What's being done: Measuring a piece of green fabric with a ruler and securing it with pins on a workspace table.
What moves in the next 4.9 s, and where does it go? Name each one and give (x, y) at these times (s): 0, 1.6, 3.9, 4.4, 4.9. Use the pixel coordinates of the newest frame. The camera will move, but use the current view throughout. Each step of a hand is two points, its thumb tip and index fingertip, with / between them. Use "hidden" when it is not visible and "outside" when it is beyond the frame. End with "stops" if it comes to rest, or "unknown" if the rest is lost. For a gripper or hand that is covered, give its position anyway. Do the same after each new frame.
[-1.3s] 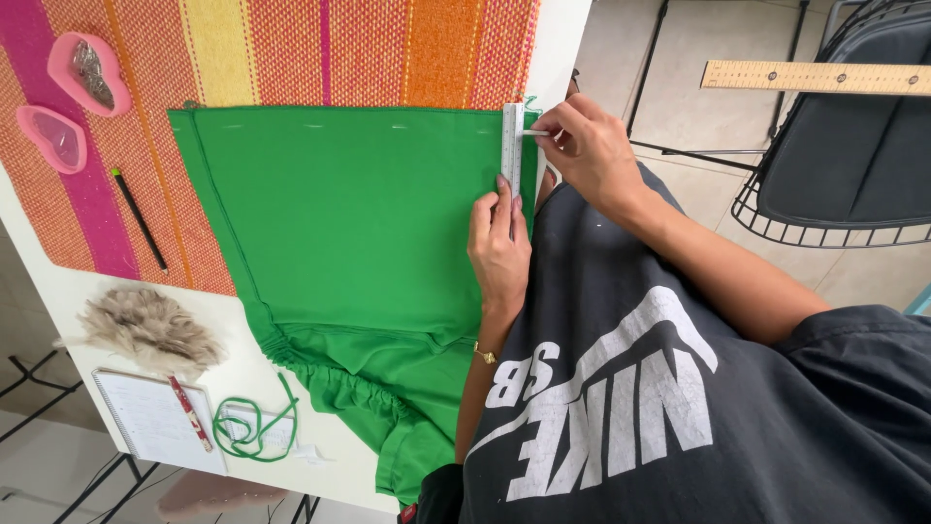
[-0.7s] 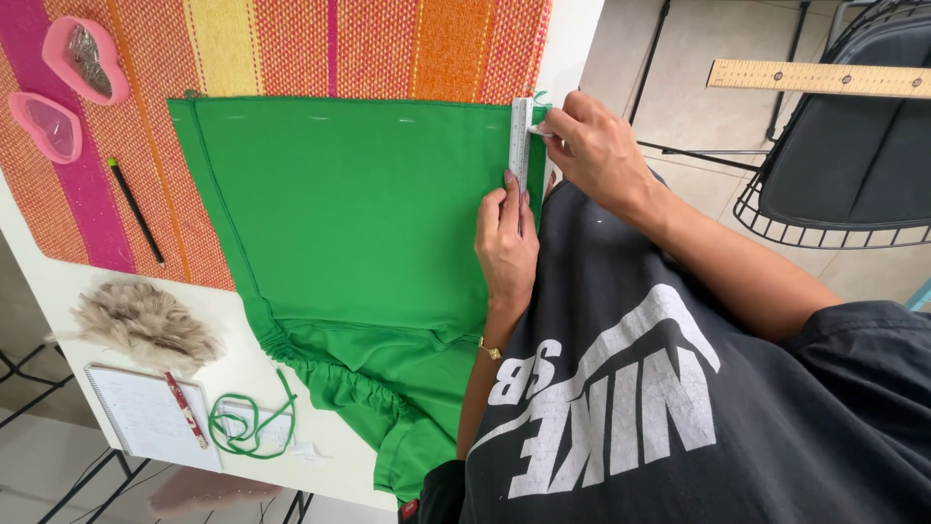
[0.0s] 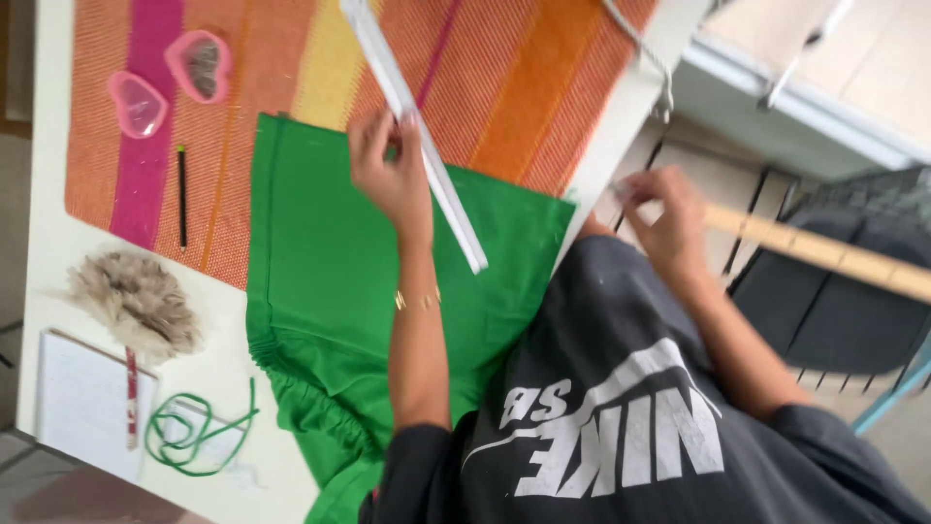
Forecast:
green fabric garment: (356, 277) (400, 411) (453, 246) (464, 240) (454, 250)
metal ruler: (415, 134) outside stops
white tailor's chalk: (620, 191) outside stops
left hand: (415, 122)/(402, 109) outside (255, 261)/(244, 257) (283, 246)/(282, 241) (269, 252)/(268, 242)
right hand: (626, 197)/(629, 187) (561, 253)/(575, 234) unknown

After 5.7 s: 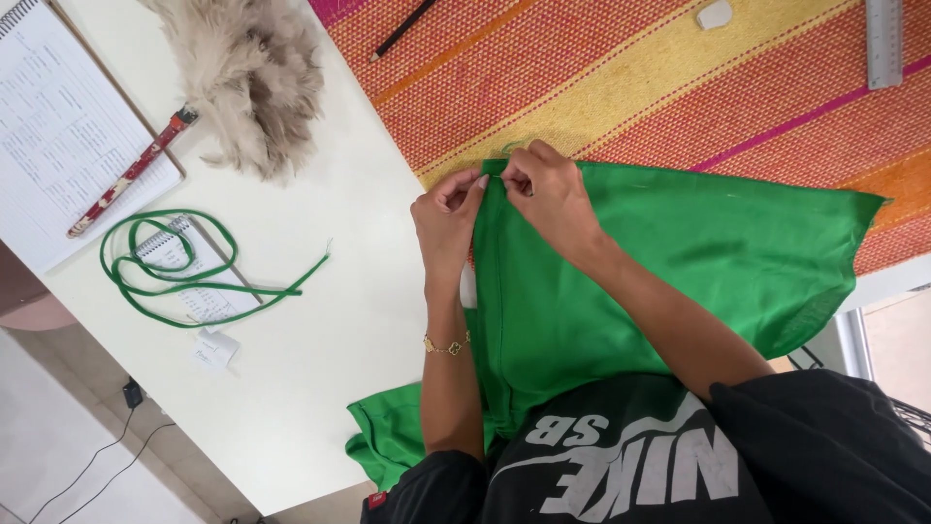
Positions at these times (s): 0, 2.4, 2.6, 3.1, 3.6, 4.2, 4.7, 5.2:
green fabric garment: (618, 298) (609, 281) (611, 294) (611, 308) (609, 308) (613, 308) (599, 290) (604, 286)
left hand: (485, 176)/(485, 172) (529, 193)/(525, 174) (527, 196)/(522, 185) (539, 193)/(528, 180) (536, 192)/(531, 174) (535, 194)/(535, 176) (506, 190)/(498, 168) (487, 166)/(489, 156)
right hand: (512, 182)/(511, 177) outside (561, 186)/(561, 176) (557, 189)/(557, 186) (550, 192)/(551, 187) (553, 194)/(560, 188) unknown

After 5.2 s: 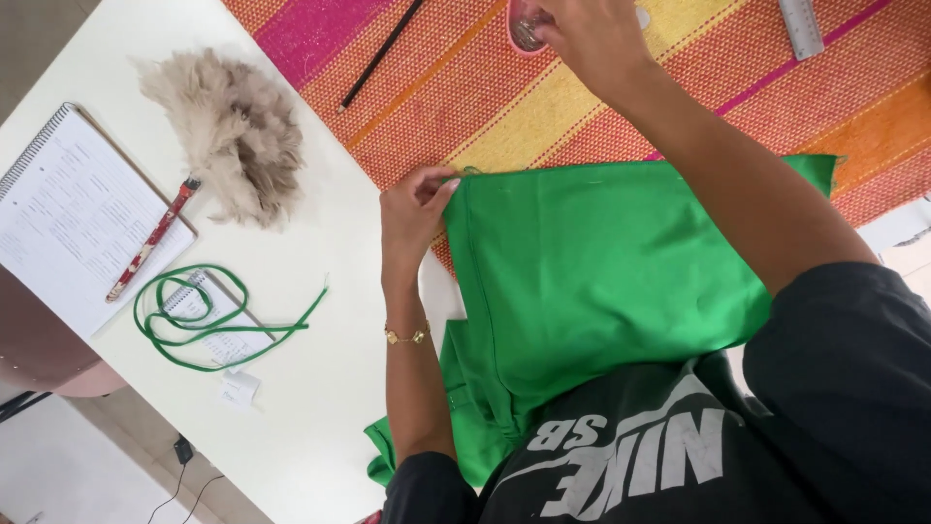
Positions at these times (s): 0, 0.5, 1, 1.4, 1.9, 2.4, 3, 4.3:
green fabric garment: (582, 277) (598, 271) (616, 277) (617, 278) (625, 275) (615, 272) (621, 269) (622, 272)
left hand: (455, 181)/(456, 172) (523, 194)/(517, 177) (570, 189)/(569, 178) (582, 186)/(580, 178) (597, 184)/(569, 189) (590, 183)/(575, 177) (587, 182)/(573, 175) (582, 183)/(562, 186)
right hand: (536, 29)/(537, 11) (524, 4)/(533, 17) (606, 186)/(610, 176) (609, 187)/(612, 179) (602, 107)/(606, 95) (534, 6)/(542, 9) outside (642, 86)/(644, 75)

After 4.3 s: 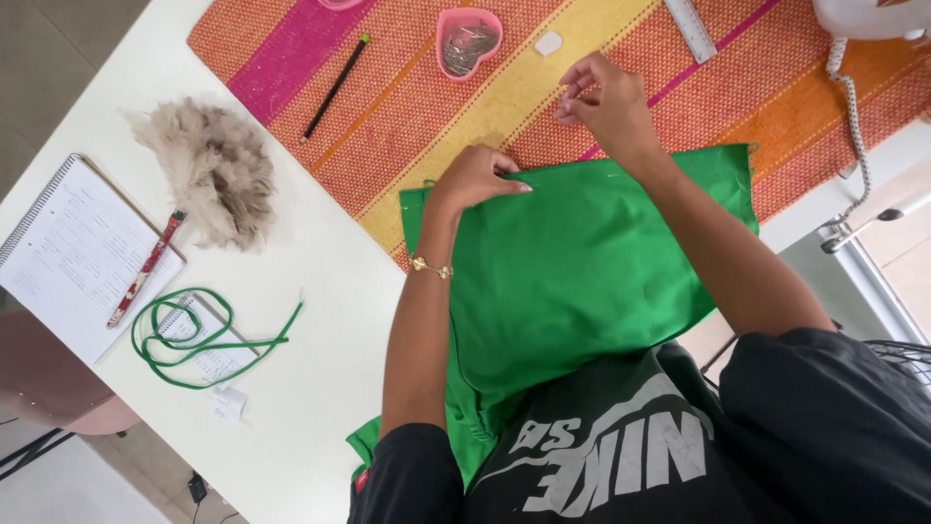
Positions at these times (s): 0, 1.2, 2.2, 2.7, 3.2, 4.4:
green fabric garment: (575, 269) (568, 279) (562, 277) (546, 260) (555, 257) (531, 287)
left hand: (529, 189)/(511, 193) (529, 197)/(527, 187) (472, 205)/(468, 190) (435, 184)/(418, 169) (451, 205)/(435, 188) (440, 204)/(436, 193)
right hand: (564, 99)/(564, 89) (548, 187)/(545, 187) (553, 157)/(550, 143) unknown

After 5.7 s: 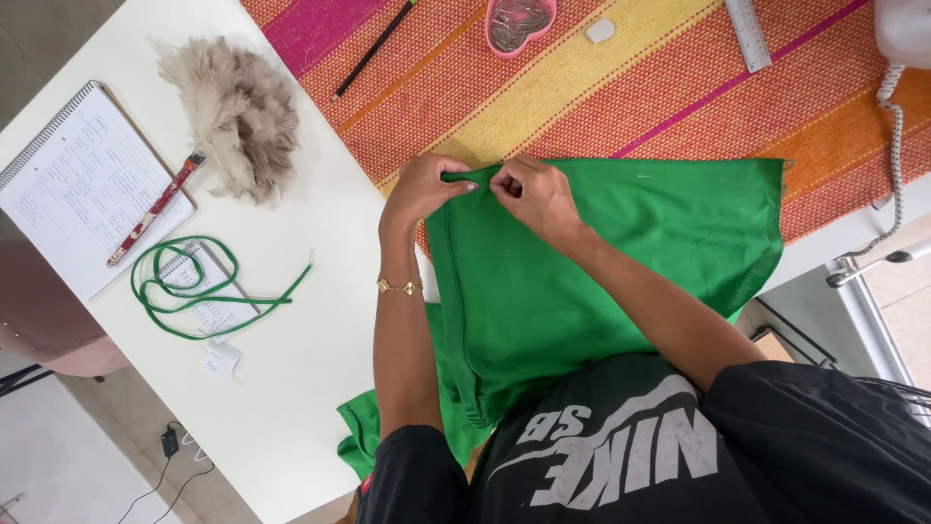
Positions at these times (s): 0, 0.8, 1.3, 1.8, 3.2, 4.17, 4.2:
green fabric garment: (560, 277) (557, 265) (557, 265) (595, 261) (600, 269) (602, 258) (601, 257)
left hand: (475, 188)/(475, 175) (405, 192)/(397, 175) (435, 279)/(429, 263) (588, 176)/(586, 144) (640, 180)/(638, 167) (621, 164)/(638, 143) (627, 162)/(643, 141)
right hand: (493, 187)/(497, 182) (514, 31)/(510, 9) (555, 42)/(557, 45) (639, 136)/(640, 131) (660, 176)/(659, 176) (680, 159)/(682, 150) (678, 145)/(681, 136)

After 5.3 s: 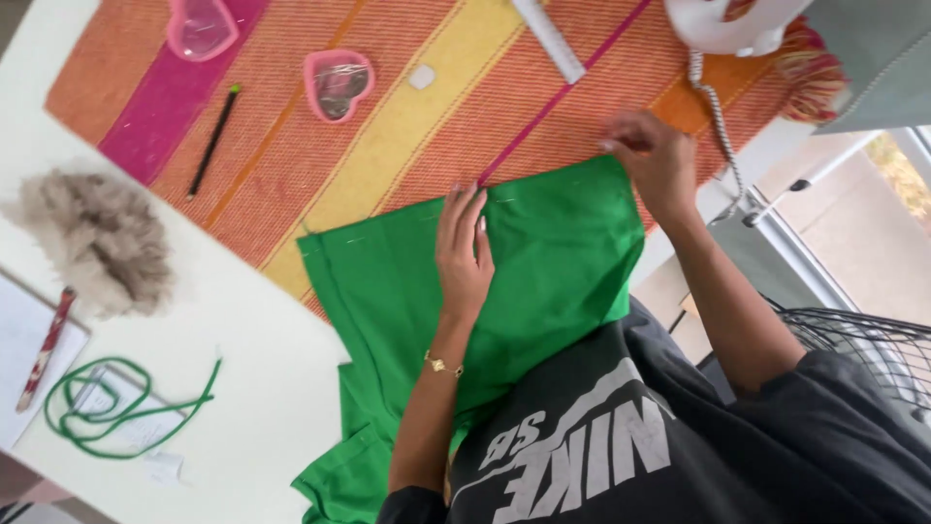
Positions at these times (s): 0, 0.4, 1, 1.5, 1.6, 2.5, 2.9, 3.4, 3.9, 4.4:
green fabric garment: (487, 291) (479, 289) (489, 289) (493, 288) (490, 289) (492, 292) (476, 277) (429, 294) stops
left hand: (483, 222)/(488, 194) (549, 243)/(533, 199) (558, 195)/(545, 173) (566, 192)/(556, 178) (565, 190)/(555, 178) (567, 188)/(566, 177) (578, 197)/(589, 158) (611, 224)/(603, 188) stops
right hand: (594, 145)/(603, 123) (607, 165)/(614, 159) (660, 156)/(667, 150) (596, 178)/(599, 172) (599, 176)/(600, 170) (593, 180)/(596, 174) (622, 162)/(617, 145) (346, 93)/(341, 81) (328, 84)/(324, 82) (327, 76)/(322, 68)

